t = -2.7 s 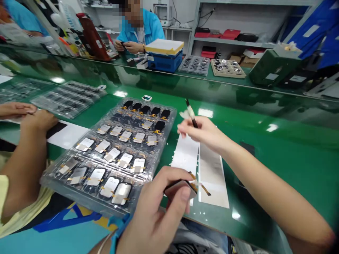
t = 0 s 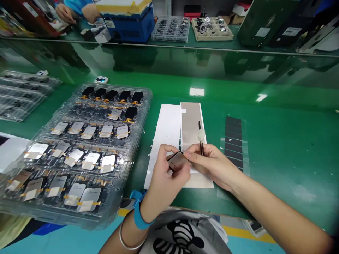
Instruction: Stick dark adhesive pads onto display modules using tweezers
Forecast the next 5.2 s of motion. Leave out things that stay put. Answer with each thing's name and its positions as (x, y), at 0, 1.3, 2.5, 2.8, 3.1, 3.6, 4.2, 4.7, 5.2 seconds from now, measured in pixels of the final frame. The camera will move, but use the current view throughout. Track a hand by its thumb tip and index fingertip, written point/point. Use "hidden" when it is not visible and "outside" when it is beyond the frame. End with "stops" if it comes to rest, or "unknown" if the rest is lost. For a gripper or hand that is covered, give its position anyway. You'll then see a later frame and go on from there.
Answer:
black tweezers with wrapped handle: (201, 142) (264, 171) (262, 186) (259, 187) (259, 187) (259, 186) (258, 185) (267, 184) (278, 188)
display module with orange flex cable: (177, 162) (197, 178) (203, 172) (201, 172) (202, 172) (202, 171) (201, 171) (197, 171) (198, 173)
left hand: (191, 163)/(177, 156) (199, 181)/(202, 177) (200, 163)/(199, 168) (201, 165)/(201, 169) (202, 165)/(202, 169) (203, 167)/(201, 167) (202, 165)/(201, 168) (202, 166)/(195, 167) (202, 167)/(197, 167)
right hand: (182, 151)/(189, 161) (235, 168)/(230, 170) (239, 175)/(246, 180) (235, 175)/(240, 181) (234, 175)/(240, 181) (236, 174)/(241, 179) (234, 173)/(239, 179) (240, 175)/(246, 178) (245, 174)/(254, 177)

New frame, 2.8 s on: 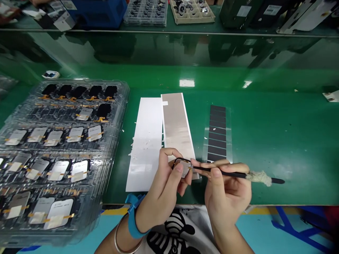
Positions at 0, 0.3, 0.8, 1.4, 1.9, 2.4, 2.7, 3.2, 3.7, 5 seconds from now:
black tweezers with wrapped handle: (237, 175) (237, 175) (238, 174) (237, 173) (245, 171) (255, 174) (275, 172) (259, 169) (265, 174) (259, 170)
display module with orange flex cable: (182, 167) (182, 166) (183, 165) (182, 165) (178, 166) (180, 167) (196, 172) (210, 182) (207, 180) (209, 184)
left hand: (181, 159)/(182, 163) (181, 160)/(183, 163) (183, 161)/(183, 161) (182, 159)/(182, 162) (183, 160)/(177, 162) (184, 161)/(179, 161) (201, 173)/(199, 178) (212, 183)/(218, 180) (208, 180)/(214, 180) (206, 184)/(213, 183)
right hand: (215, 165)/(220, 171) (215, 166)/(220, 171) (217, 164)/(221, 169) (214, 163)/(219, 169) (219, 164)/(225, 168) (225, 163)/(233, 165) (243, 169)/(240, 171) (230, 167)/(236, 167) (234, 169)/(238, 169) (232, 166)/(236, 167)

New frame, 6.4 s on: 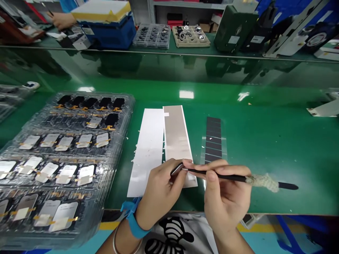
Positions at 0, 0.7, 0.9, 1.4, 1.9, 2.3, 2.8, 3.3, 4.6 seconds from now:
black tweezers with wrapped handle: (239, 179) (233, 178) (232, 177) (233, 180) (233, 180) (232, 182) (219, 182) (227, 183) (164, 179)
display module with orange flex cable: (177, 169) (177, 164) (178, 164) (179, 163) (178, 164) (165, 179) (69, 113) hidden (80, 120)
display module with orange flex cable: (111, 119) (111, 119) (111, 119) (111, 119) (111, 119) (111, 119) (111, 119) (113, 115) (149, 169)
left hand: (184, 167)/(193, 161) (181, 168)/(187, 146) (179, 167)/(186, 145) (178, 167)/(185, 144) (180, 167)/(185, 146) (161, 183)/(169, 160) (76, 114)/(78, 111) (112, 119)/(112, 115) (156, 166)/(159, 168)
right hand: (211, 169)/(221, 173) (202, 168)/(211, 171) (202, 168)/(211, 170) (201, 170)/(210, 171) (200, 169)/(208, 173) (207, 169)/(222, 174) (195, 167)/(205, 176) (193, 172)/(206, 176) (165, 159)/(160, 162)

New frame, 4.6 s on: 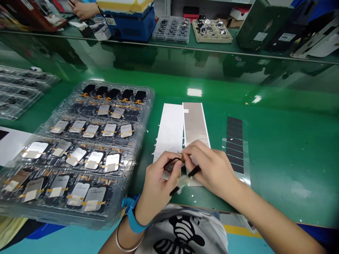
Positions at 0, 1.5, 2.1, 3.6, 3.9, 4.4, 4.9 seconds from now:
black tweezers with wrapped handle: (189, 176) (249, 156) (249, 176) (293, 196) (296, 200) (280, 181) (289, 182)
display module with orange flex cable: (173, 164) (190, 179) (196, 190) (198, 173) (222, 180) (224, 180) (222, 182)
clear sheet of dark adhesive pads: (235, 148) (235, 148) (235, 148) (235, 148) (235, 148) (235, 148) (258, 158)
left hand: (180, 162)/(182, 164) (191, 180)/(195, 175) (199, 206)/(204, 209) (203, 167)/(196, 168) (225, 180)/(226, 185) (228, 180)/(227, 183) (229, 183)/(227, 185)
right hand: (190, 156)/(183, 158) (229, 153)/(217, 163) (223, 172)/(227, 174) (260, 179)/(275, 184) (260, 187)/(269, 190) (250, 172)/(252, 174) (259, 170)/(264, 175)

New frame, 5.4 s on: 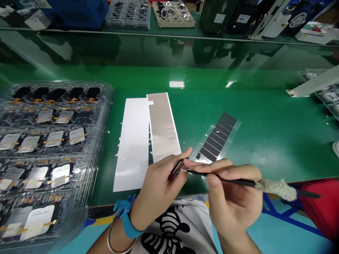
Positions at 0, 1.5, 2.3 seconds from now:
black tweezers with wrapped handle: (250, 183) (231, 186) (229, 183)
display module with orange flex cable: (177, 168) (174, 159) (173, 158)
left hand: (182, 167)/(193, 150) (175, 163)/(177, 135) (176, 164)/(176, 134)
right hand: (209, 173)/(224, 178) (194, 171)/(206, 173) (195, 167)/(208, 172)

